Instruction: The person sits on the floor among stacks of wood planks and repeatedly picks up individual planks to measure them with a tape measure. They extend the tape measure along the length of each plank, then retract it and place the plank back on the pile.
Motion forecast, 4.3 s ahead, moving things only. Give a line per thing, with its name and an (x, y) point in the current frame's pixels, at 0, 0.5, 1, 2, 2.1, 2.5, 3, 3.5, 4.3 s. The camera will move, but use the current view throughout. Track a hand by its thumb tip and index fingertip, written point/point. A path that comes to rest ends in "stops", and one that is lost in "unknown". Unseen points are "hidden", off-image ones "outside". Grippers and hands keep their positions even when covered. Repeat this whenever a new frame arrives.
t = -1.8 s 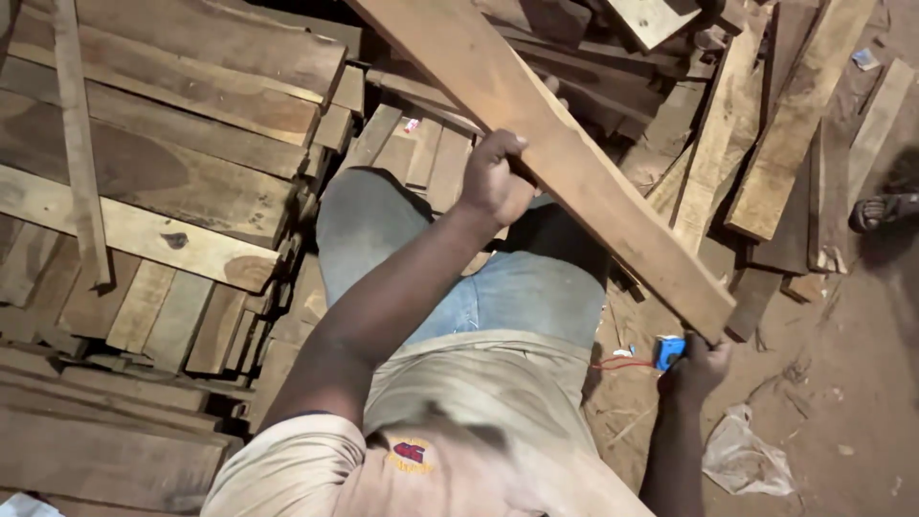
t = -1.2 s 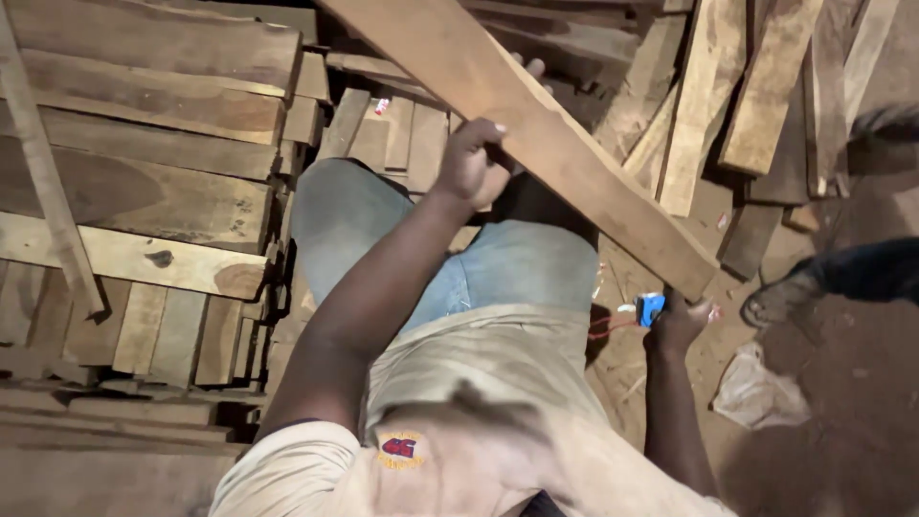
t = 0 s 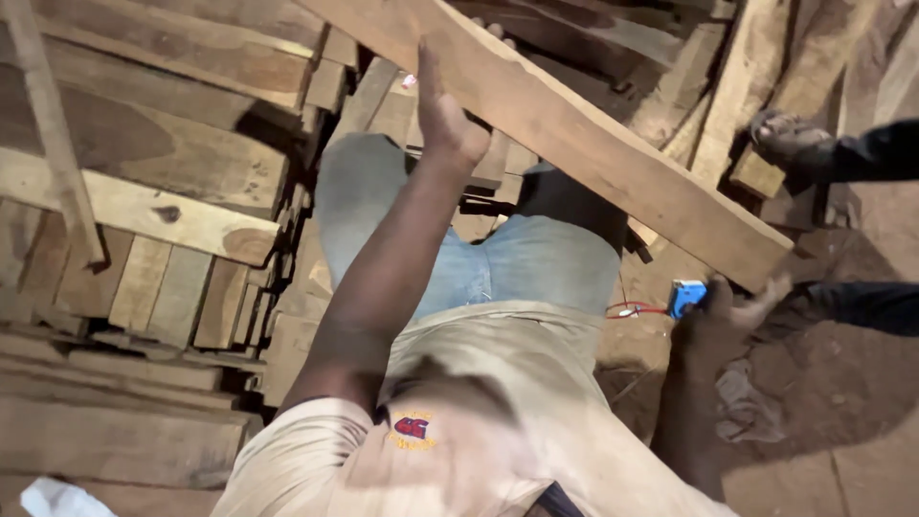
reddish-brown wooden plank: (495, 89) (472, 105) (423, 117) (582, 37) (588, 41) outside outside stops
pale plank with dark knot: (108, 201) (108, 201) (108, 201) (108, 201) (108, 201) (108, 201) (108, 201) (126, 233) (106, 238)
blue tape measure: (688, 297) (695, 315) (683, 306) (644, 332) (632, 329) (620, 46) (525, 117) (472, 130) (463, 137)
left hand: (426, 45)/(473, 23) (363, 46)/(419, 2) (309, 54)/(373, 29) outside outside (433, 78)/(444, 72) (259, 151)/(242, 159) (224, 203)/(163, 236) (279, 221)/(217, 250)
right hand: (719, 282)/(768, 273) (755, 300)/(753, 286) (747, 309)/(749, 290) (680, 300)/(668, 274) (664, 291)/(654, 278) (651, 8)/outside (524, 75)/(519, 61) (459, 84)/(458, 71) (449, 91)/(446, 77)

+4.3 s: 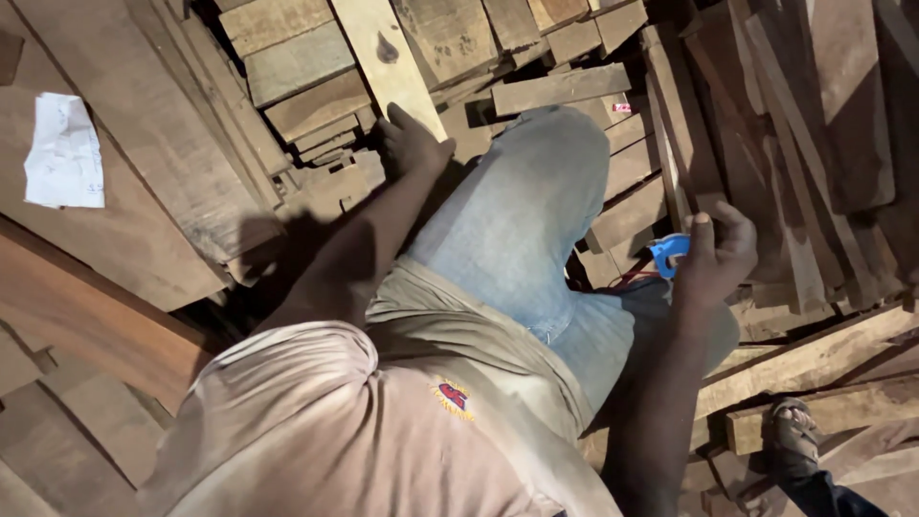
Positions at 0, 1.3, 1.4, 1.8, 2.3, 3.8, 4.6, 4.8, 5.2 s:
pale plank with dark knot: (376, 36) (564, 103) (626, 132) outside outside outside outside outside outside
blue tape measure: (669, 254) (695, 258) (694, 259) (737, 292) (752, 327) (566, 469) (605, 449) (598, 436) (598, 434)
left hand: (447, 137)/(382, 104) (707, 157)/(702, 182) (683, 168)/(682, 196) (532, 75)/(542, 83) (520, 70)/(550, 67) (820, 216)/(822, 226) (826, 250)/(818, 252) (819, 238)/(808, 243) (810, 234)/(802, 235)
right hand: (704, 217)/(714, 207) (769, 228)/(742, 196) (725, 218)/(736, 191) (809, 249)/(837, 229) (850, 300)/(838, 286) (594, 453)/(604, 428) (634, 425)/(635, 402) (626, 413)/(626, 393) (626, 410)/(627, 392)

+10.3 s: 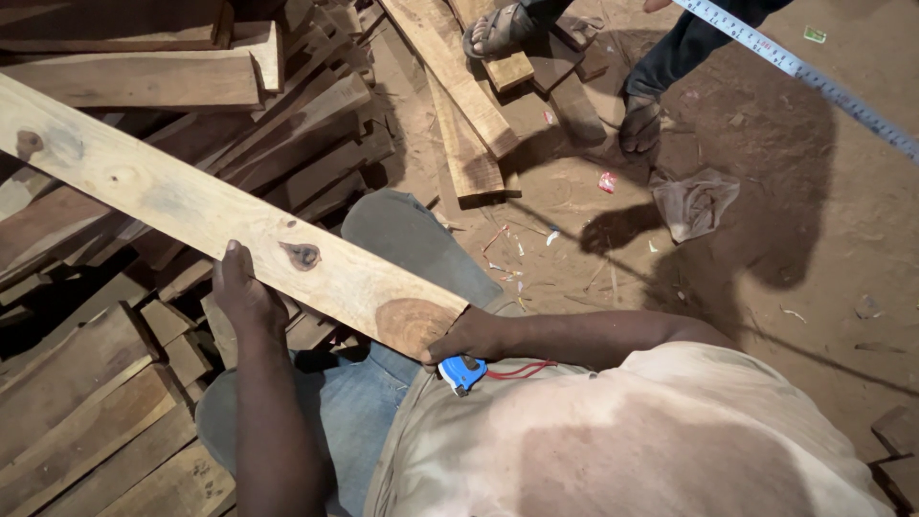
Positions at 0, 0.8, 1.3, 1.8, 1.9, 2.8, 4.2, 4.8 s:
pale plank with dark knot: (194, 205) (199, 194) (213, 198) (211, 193) (212, 193) (180, 153) (155, 45) (144, 98)
blue tape measure: (462, 372) (469, 360) (481, 353) (494, 342) (489, 342) (447, 287) (366, 121) (384, 181)
left hand: (231, 245)/(239, 230) (246, 233)/(256, 220) (232, 231)/(236, 218) (231, 231)/(231, 207) (231, 229)/(232, 206) (246, 219)/(246, 202) (271, 211)/(255, 195) (266, 206)/(254, 196)
right hand: (428, 358)/(424, 351) (436, 346)/(430, 339) (449, 337)/(448, 333) (465, 324)/(463, 325) (462, 323)/(455, 318) (418, 255)/(401, 244) (349, 76)/(340, 82) (365, 137)/(355, 155)

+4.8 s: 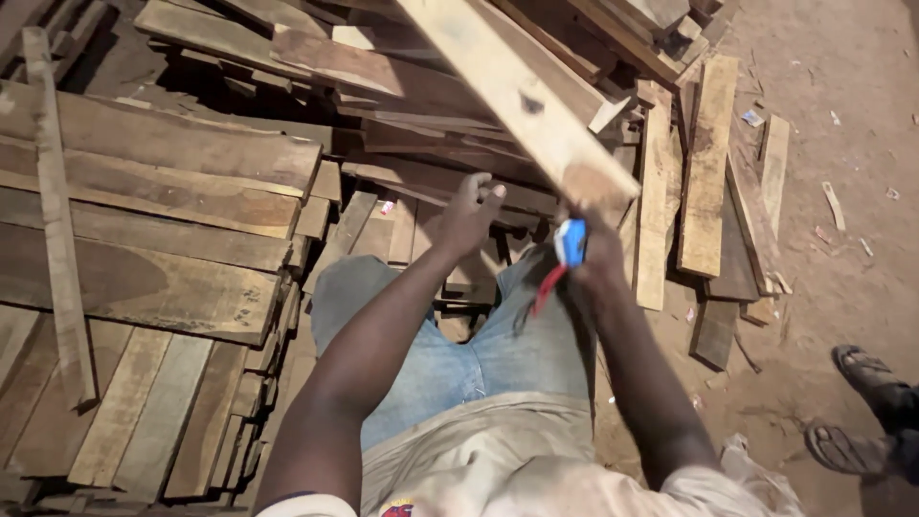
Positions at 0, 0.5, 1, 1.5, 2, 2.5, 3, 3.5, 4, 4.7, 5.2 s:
pale plank with dark knot: (495, 69) (450, 117) (521, 90) hidden hidden hidden hidden hidden hidden hidden hidden
blue tape measure: (572, 241) (537, 373) (509, 407) (527, 207) (480, 322) (503, 374) (519, 375) (511, 361) (507, 351) (500, 264) (550, 184)
left hand: (501, 188)/(486, 174) (474, 173)/(480, 155) (492, 177)/(513, 128) (420, 172)/(441, 162) (455, 201)/(459, 196) (456, 183)/(456, 178) (458, 188)/(458, 184) (472, 211)/(480, 200) (492, 224)/(492, 201) (512, 228)/(505, 206) (544, 249)/(535, 237)
right hand: (591, 205)/(570, 209) (542, 324)/(521, 329) (519, 354)/(502, 347) (538, 146)/(530, 129) (473, 288)/(466, 291) (488, 335)/(474, 330) (503, 336)/(485, 331) (515, 320)/(492, 322) (521, 333)/(507, 324) (479, 279)/(493, 232) (531, 189)/(542, 163)

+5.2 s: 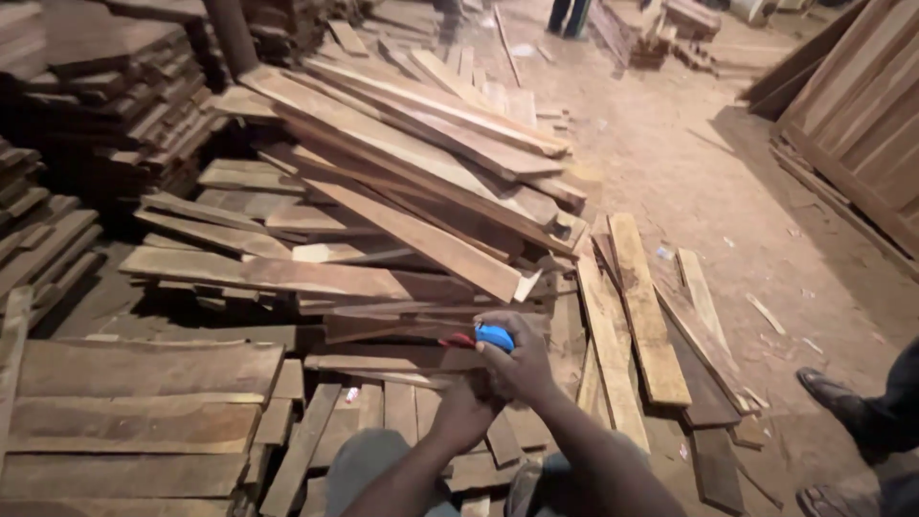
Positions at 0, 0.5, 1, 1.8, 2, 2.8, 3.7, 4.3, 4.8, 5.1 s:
blue tape measure: (494, 337) (496, 316) (478, 310) stops
left hand: (508, 396)/(498, 384) (504, 385)/(480, 362) (459, 353)/(446, 333) (445, 310)/(438, 300) (448, 311)/(440, 299) (448, 312)/(444, 301) (450, 299)/(450, 292) stops
right hand: (478, 345)/(482, 320) (483, 321)/(486, 302) (468, 318)/(468, 299) stops

